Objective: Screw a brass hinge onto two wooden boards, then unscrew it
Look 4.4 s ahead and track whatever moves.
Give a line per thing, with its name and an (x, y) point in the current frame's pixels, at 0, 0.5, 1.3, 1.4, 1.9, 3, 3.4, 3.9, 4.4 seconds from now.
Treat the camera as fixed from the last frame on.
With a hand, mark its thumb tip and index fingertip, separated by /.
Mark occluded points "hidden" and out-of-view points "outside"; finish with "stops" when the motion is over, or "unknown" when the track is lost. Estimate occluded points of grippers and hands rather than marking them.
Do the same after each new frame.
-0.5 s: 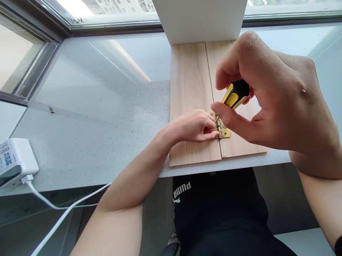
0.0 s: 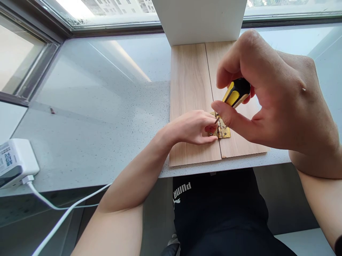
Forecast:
yellow and black screwdriver: (233, 97) (240, 87) (237, 82) (233, 88) (233, 85) (222, 94) (221, 92) (218, 92) (218, 92)
right hand: (214, 97)/(211, 87) (222, 81)/(209, 64) (226, 88)/(234, 83) (228, 91)/(233, 89) (231, 87)/(238, 82) (214, 99)/(219, 94) (217, 95)/(220, 93) (214, 96)/(216, 95) (212, 96)/(214, 94)

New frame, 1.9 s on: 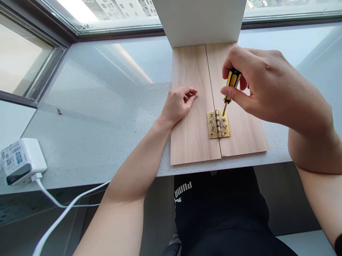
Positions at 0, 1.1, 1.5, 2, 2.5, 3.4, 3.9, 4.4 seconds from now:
yellow and black screwdriver: (231, 85) (220, 93) (220, 91) (217, 91) (217, 91) (220, 95) (215, 108) (202, 119)
left hand: (194, 97)/(198, 95) (194, 98)/(199, 99) (194, 97)/(199, 99) (195, 97)/(200, 99) (194, 97)/(200, 100) (194, 97)/(198, 100) (196, 98)/(194, 103) unknown
right hand: (230, 87)/(236, 81) (213, 98)/(218, 93) (216, 95)/(219, 93) (213, 95)/(215, 94) (211, 96)/(212, 94) (210, 100)/(216, 97) (209, 112)/(209, 113) (184, 127)/(201, 133)

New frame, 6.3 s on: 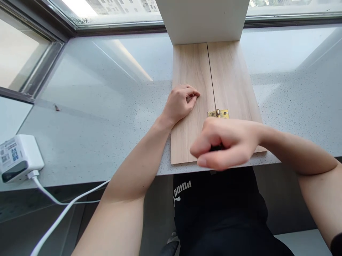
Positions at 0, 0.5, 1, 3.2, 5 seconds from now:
yellow and black screwdriver: (217, 148) (213, 122) hidden (207, 105) (216, 113)
right hand: (194, 163)/(227, 151) (194, 113)/(213, 127) (202, 114)/(199, 120) (197, 99)/(197, 101) (215, 115)/(199, 106)

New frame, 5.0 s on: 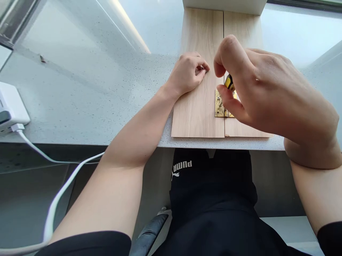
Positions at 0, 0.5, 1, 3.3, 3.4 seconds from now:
yellow and black screwdriver: (229, 84) (233, 79) (233, 79) (235, 72) (235, 72)
right hand: (229, 85)/(212, 74) (234, 82)/(219, 72) (228, 83)/(213, 75) (231, 69)/(218, 67) (226, 68)/(218, 66)

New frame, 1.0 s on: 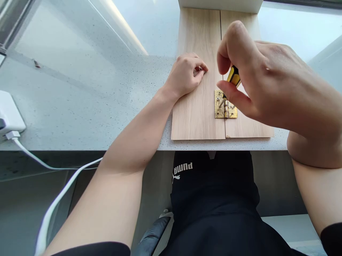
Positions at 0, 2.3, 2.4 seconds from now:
yellow and black screwdriver: (232, 80) (234, 73) (234, 72)
left hand: (212, 79)/(210, 81) (206, 73)/(209, 76) (206, 73)/(209, 75)
right hand: (227, 84)/(212, 77) (230, 70)/(217, 68) (225, 69)/(217, 67)

